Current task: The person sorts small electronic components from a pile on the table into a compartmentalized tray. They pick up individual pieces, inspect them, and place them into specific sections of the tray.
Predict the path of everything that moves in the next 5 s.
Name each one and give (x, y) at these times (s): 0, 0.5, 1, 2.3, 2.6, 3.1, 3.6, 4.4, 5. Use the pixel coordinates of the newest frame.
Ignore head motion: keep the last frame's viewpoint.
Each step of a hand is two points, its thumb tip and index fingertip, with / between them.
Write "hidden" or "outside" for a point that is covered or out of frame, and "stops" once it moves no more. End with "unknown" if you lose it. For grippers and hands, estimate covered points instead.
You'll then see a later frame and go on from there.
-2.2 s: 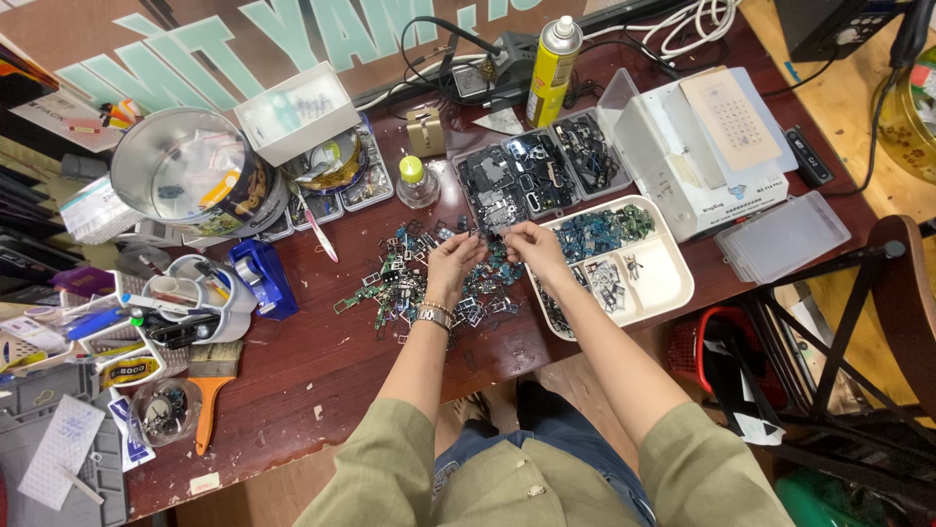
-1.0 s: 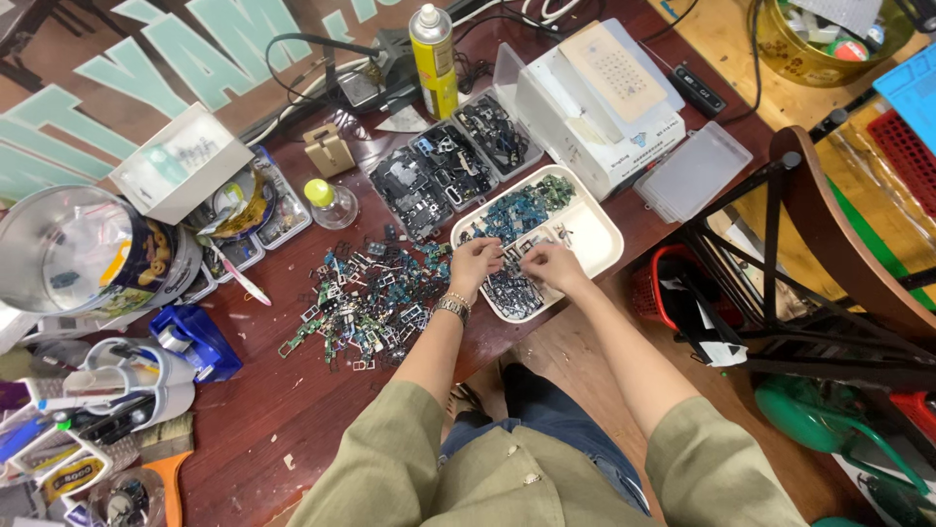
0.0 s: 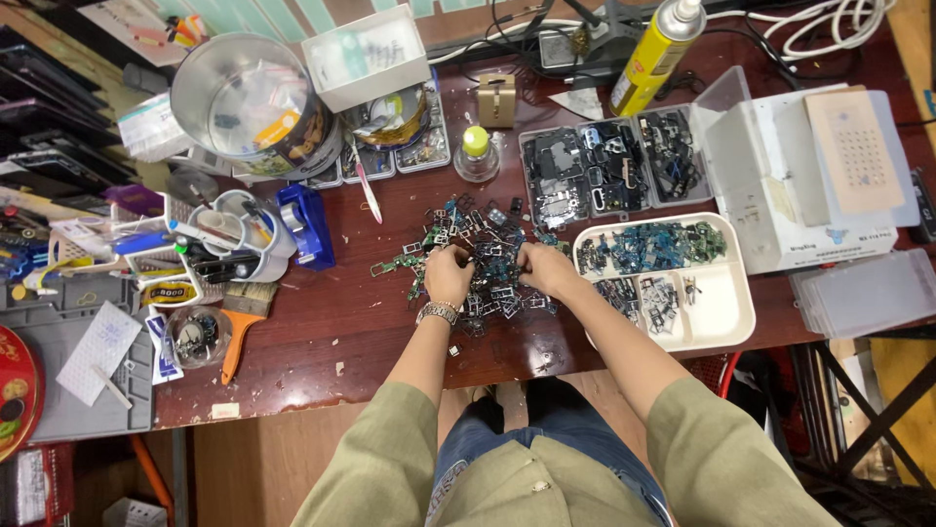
small black component: hidden (508, 256) (521, 246) (594, 233) (599, 235) (599, 262) hidden hidden hidden
left hand: (469, 263)/(463, 255) (499, 260)/(500, 257) (510, 247)/(514, 247) (590, 230)/(589, 226) (596, 239)/(595, 236) (590, 258)/(592, 260) (484, 262)/(482, 258) (481, 257)/(481, 255) (491, 230)/(493, 225)
right hand: (524, 279)/(524, 263) (517, 256)/(518, 254) (527, 253)/(526, 247) (609, 256)/(615, 244) (608, 238)/(604, 231) (626, 296)/(633, 289) (539, 275)/(540, 267) (512, 247)/(514, 240) (529, 242)/(531, 238)

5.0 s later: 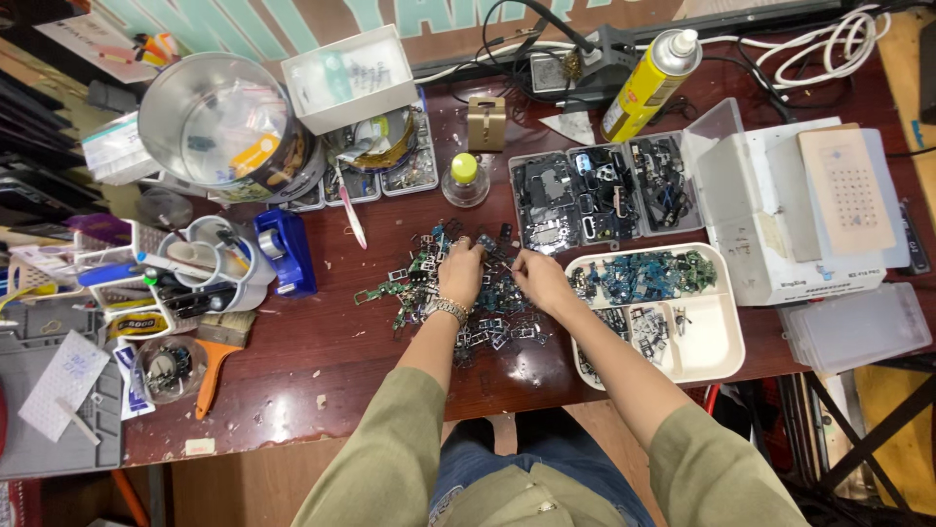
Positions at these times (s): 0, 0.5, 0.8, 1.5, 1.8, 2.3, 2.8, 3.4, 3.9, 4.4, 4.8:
thin metal strip part: (506, 266) (489, 268) (487, 274) (628, 303) (691, 318) hidden hidden hidden hidden hidden hidden
small silver metal piece: hidden hidden hidden hidden hidden hidden hidden (482, 260) (466, 256) (504, 263) (595, 293)
left hand: (477, 261)/(480, 255) (476, 269)/(479, 270) (475, 275)/(477, 275) (602, 298)/(602, 296) (643, 315)/(640, 313) (626, 301)/(625, 297) (476, 260)/(473, 258) (437, 252)/(432, 251) (460, 253)/(462, 254) (493, 260)/(495, 261) (589, 295)/(590, 295)
right hand: (516, 275)/(519, 270) (502, 272)/(502, 266) (497, 276)/(501, 272) (639, 300)/(642, 297) (693, 327)/(700, 325) (658, 320)/(656, 309) (535, 280)/(534, 269) (495, 271)/(495, 261) (471, 251)/(468, 246) (514, 260)/(509, 254) (606, 286)/(602, 283)

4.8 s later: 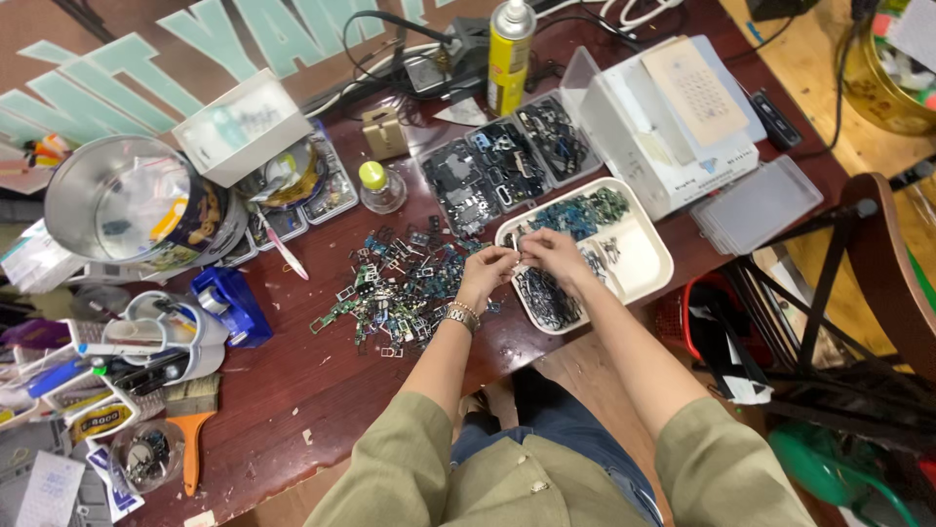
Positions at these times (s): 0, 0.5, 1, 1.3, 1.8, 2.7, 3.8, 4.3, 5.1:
small silver metal piece: (519, 253) (563, 257) (607, 243) hidden hidden hidden hidden hidden hidden
silver rectangular frame: hidden hidden hidden hidden hidden hidden (367, 278) (382, 262) (539, 253)
left hand: (514, 256)/(516, 257) (566, 267)/(565, 267) (581, 263)/(585, 262) (516, 236)/(523, 236) (363, 263)/(360, 263) (343, 270)/(335, 266) (356, 278)/(352, 275) (380, 269)/(381, 265) (520, 257)/(522, 245)
right hand: (526, 244)/(522, 243) (570, 256)/(567, 251) (614, 243)/(611, 237) (530, 227)/(527, 223) (426, 247)/(423, 240) (355, 257)/(351, 249) (378, 277)/(377, 268) (393, 256)/(392, 254) (549, 244)/(546, 236)

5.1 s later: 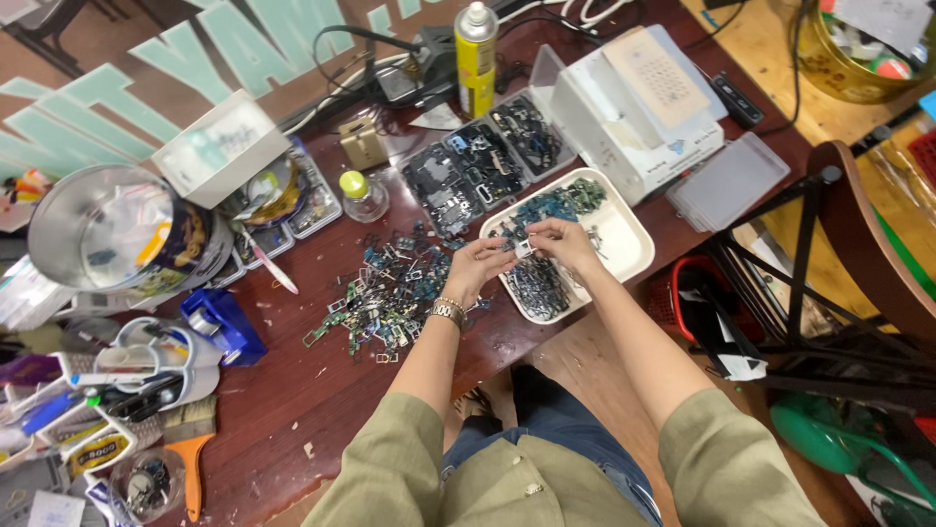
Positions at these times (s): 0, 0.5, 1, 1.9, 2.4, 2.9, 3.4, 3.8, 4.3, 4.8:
silver rectangular frame: (522, 249) (561, 254) hidden hidden hidden hidden hidden hidden hidden hidden
small black plastic part: hidden hidden hidden hidden hidden hidden (392, 277) (408, 253) (511, 247) (545, 242)
left hand: (504, 254)/(505, 243) (535, 255)/(533, 249) (550, 258)/(551, 255) (352, 313)/(345, 303) (386, 298)/(382, 291) (334, 321)/(323, 309) (358, 289)/(354, 287) (401, 266)/(400, 260) (500, 250)/(505, 249) (532, 246)/(536, 246)
right hand: (532, 240)/(528, 232) (569, 255)/(568, 248) (578, 257)/(576, 251) (426, 286)/(422, 277) (393, 292)/(387, 276) (394, 292)/(392, 290) (396, 279)/(391, 277) (413, 257)/(410, 251) (518, 246)/(514, 241) (562, 243)/(557, 237)

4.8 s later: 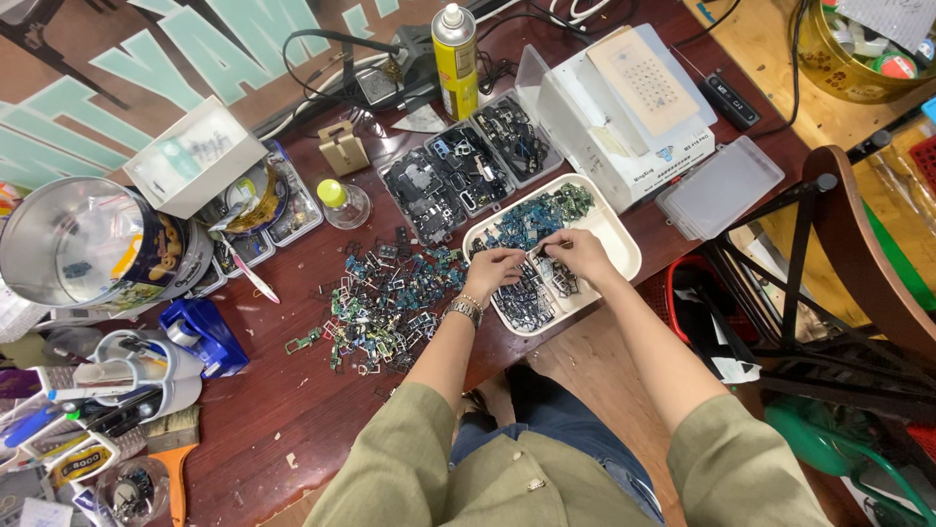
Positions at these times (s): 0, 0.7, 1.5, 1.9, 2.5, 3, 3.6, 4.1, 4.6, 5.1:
small black plastic part: (532, 252) (492, 203) hidden hidden hidden hidden hidden hidden hidden hidden
small blue circuit board: hidden hidden hidden hidden (351, 268) (361, 265) (403, 253) (423, 261) (470, 242) (528, 210)
left hand: (519, 256)/(523, 256) (486, 210)/(481, 203) (445, 214)/(451, 208) (357, 280)/(355, 278) (356, 275)/(339, 264) (358, 269)/(356, 265) (397, 304)/(389, 297) (403, 277)/(401, 273) (464, 252)/(463, 247) (508, 229)/(503, 224)
right hand: (549, 252)/(544, 246) (505, 199)/(506, 198) (452, 195)/(455, 198) (402, 273)/(397, 265) (394, 279)/(390, 275) (366, 273)/(360, 259) (404, 263)/(404, 251) (427, 270)/(425, 264) (476, 251)/(471, 239) (535, 216)/(534, 203)

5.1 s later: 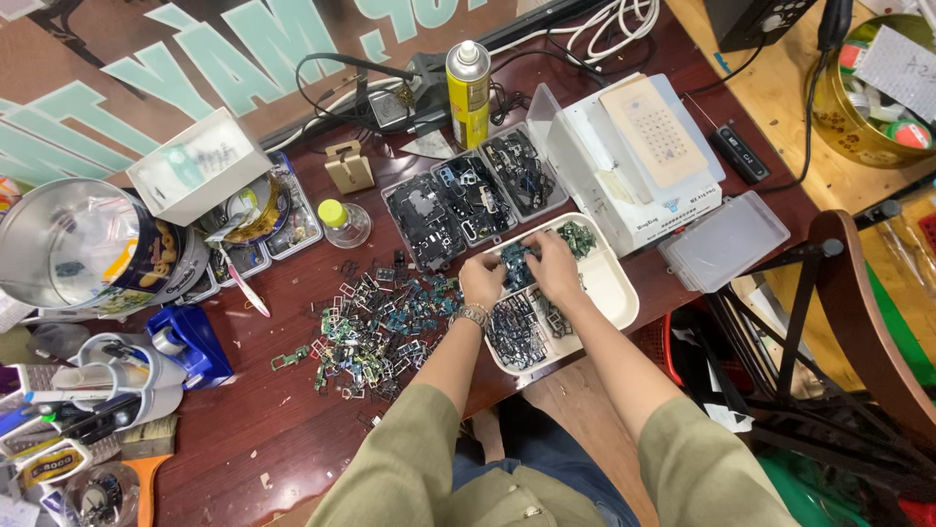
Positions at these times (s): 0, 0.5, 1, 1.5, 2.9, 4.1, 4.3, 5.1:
metal SIM tray frame: hidden hidden hidden hidden (411, 292) (509, 303) (502, 314) hidden
left hand: (501, 265)/(496, 260) (480, 262)/(481, 259) (383, 304)/(383, 298) (376, 304)/(374, 301) (406, 302)/(408, 293) (494, 297)/(499, 294) (484, 299)/(489, 296) (339, 336)/(327, 329)
right hand: (528, 258)/(528, 245) (493, 262)/(499, 256) (430, 288)/(430, 280) (415, 295)/(415, 288) (419, 294)/(417, 289) (524, 316)/(522, 305) (516, 325)/(507, 311) (421, 317)/(423, 306)

